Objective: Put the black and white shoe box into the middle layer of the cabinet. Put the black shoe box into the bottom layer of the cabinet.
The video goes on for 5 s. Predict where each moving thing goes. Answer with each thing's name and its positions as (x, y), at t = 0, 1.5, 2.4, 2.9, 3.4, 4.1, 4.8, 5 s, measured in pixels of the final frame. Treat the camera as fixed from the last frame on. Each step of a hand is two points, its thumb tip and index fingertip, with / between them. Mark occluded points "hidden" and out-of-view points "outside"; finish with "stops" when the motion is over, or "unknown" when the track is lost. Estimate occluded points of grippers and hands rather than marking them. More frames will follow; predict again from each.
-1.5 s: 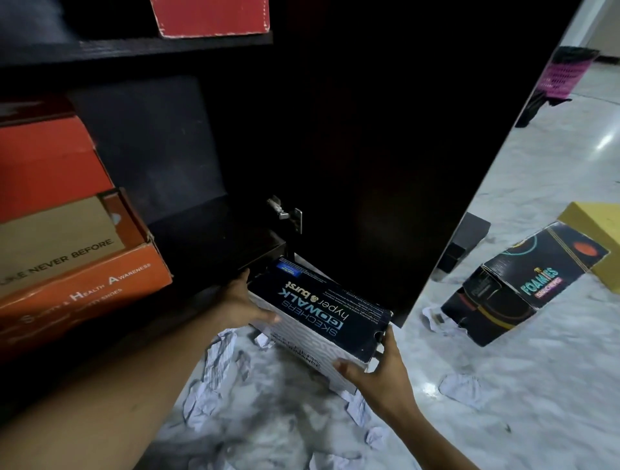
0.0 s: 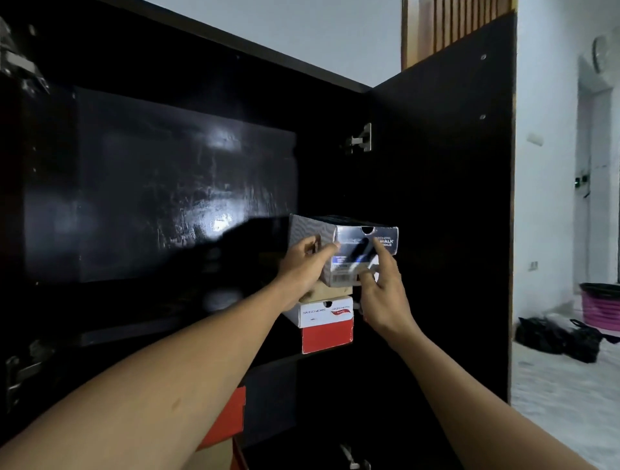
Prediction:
black and white Skechers shoe box: (344, 248) (313, 235) stops
left hand: (338, 243)/(324, 239) (319, 308)/(300, 263) unknown
right hand: (364, 266)/(373, 234) (354, 314)/(357, 273) unknown

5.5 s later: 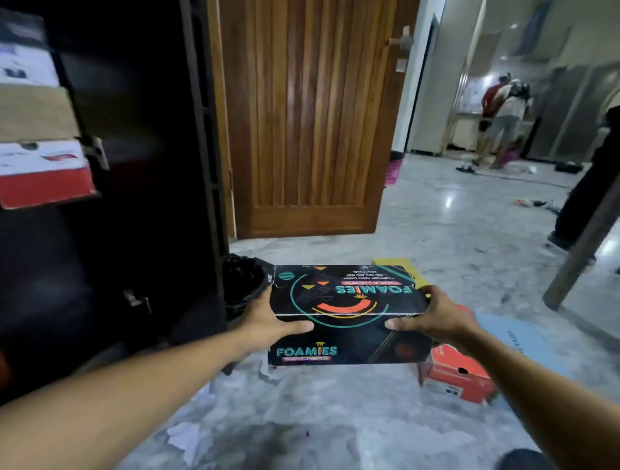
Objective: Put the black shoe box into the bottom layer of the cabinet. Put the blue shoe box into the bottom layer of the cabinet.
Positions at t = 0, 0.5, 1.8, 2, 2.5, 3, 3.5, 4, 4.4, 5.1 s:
black Foamies shoe box: (349, 312) outside outside outside outside outside stops
left hand: (314, 333)/(295, 295) outside outside outside outside outside (31, 319)/outside (306, 296)/(280, 275) (427, 368)/(409, 339) (509, 407)/(507, 372)
right hand: (388, 327)/(409, 296) outside/(186, 122) outside outside outside outside (138, 295)/(170, 231) (373, 264)/(392, 221) (478, 362)/(498, 340) (551, 383)/(573, 385)

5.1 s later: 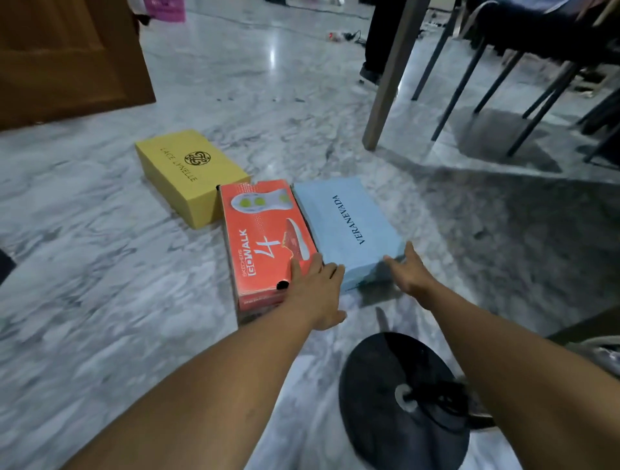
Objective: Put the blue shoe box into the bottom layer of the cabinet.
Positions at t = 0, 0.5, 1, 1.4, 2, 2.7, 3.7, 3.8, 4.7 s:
light blue Veranevada shoe box: (349, 231) (298, 266) (278, 272) (255, 313) hidden hidden hidden hidden hidden
red GoWalk 4 shoe box: (267, 243) (188, 235) (125, 265) stops
left hand: (346, 309)/(338, 262) (250, 288)/(228, 271) (269, 309)/(211, 279) (234, 368)/(194, 314) unknown
right hand: (384, 254)/(402, 243) (305, 303)/(312, 326) (337, 241)/(359, 237) (305, 325)/(320, 299) unknown

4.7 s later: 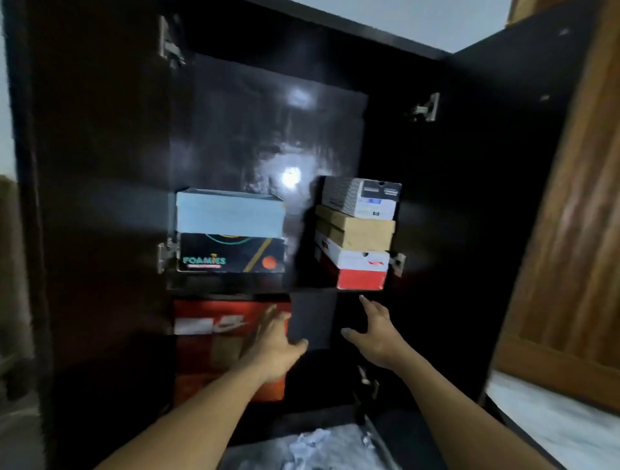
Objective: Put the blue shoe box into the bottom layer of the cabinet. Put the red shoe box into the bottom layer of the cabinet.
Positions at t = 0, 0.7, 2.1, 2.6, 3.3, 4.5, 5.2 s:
red GoWalk 4 shoe box: outside outside outside outside outside (276, 165) (243, 176)
left hand: (307, 338)/(290, 312) outside outside outside outside (242, 196)/(200, 153) (225, 205)/(200, 180)
right hand: (342, 329)/(362, 296) outside outside outside outside (324, 200)/(341, 181) (271, 206)/(280, 194)

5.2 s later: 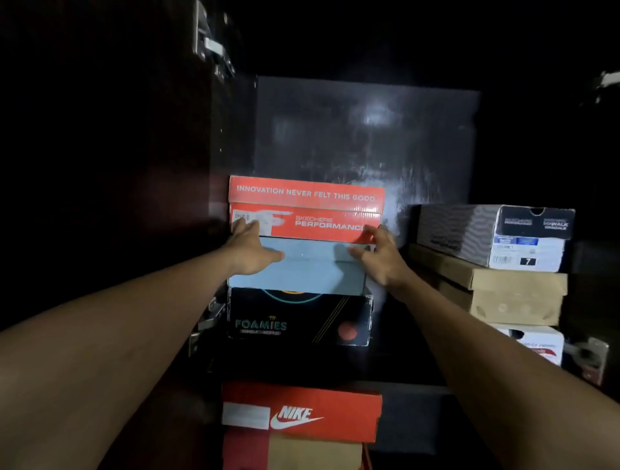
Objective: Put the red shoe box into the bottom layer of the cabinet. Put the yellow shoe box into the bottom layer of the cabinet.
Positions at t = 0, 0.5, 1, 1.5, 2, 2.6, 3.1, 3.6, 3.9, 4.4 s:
red GoWalk 4 shoe box: (306, 209) (323, 198) stops
left hand: (283, 251)/(255, 218) (292, 254)/(263, 223) (531, 419)/(428, 310) unknown
right hand: (347, 250)/(359, 232) (366, 249)/(373, 221) outside unknown

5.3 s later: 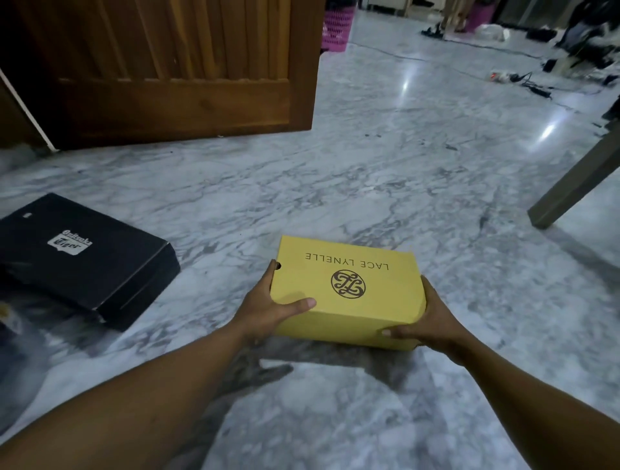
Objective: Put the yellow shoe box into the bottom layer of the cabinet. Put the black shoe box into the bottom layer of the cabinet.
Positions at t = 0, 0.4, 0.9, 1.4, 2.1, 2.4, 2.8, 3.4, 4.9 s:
yellow Lace Lynelle shoe box: (347, 292) (253, 212) hidden hidden hidden hidden hidden hidden hidden
left hand: (314, 299)/(278, 257) (134, 299)/(19, 92) unknown
right hand: (389, 335)/(400, 280) (361, 301)/(399, 157) unknown

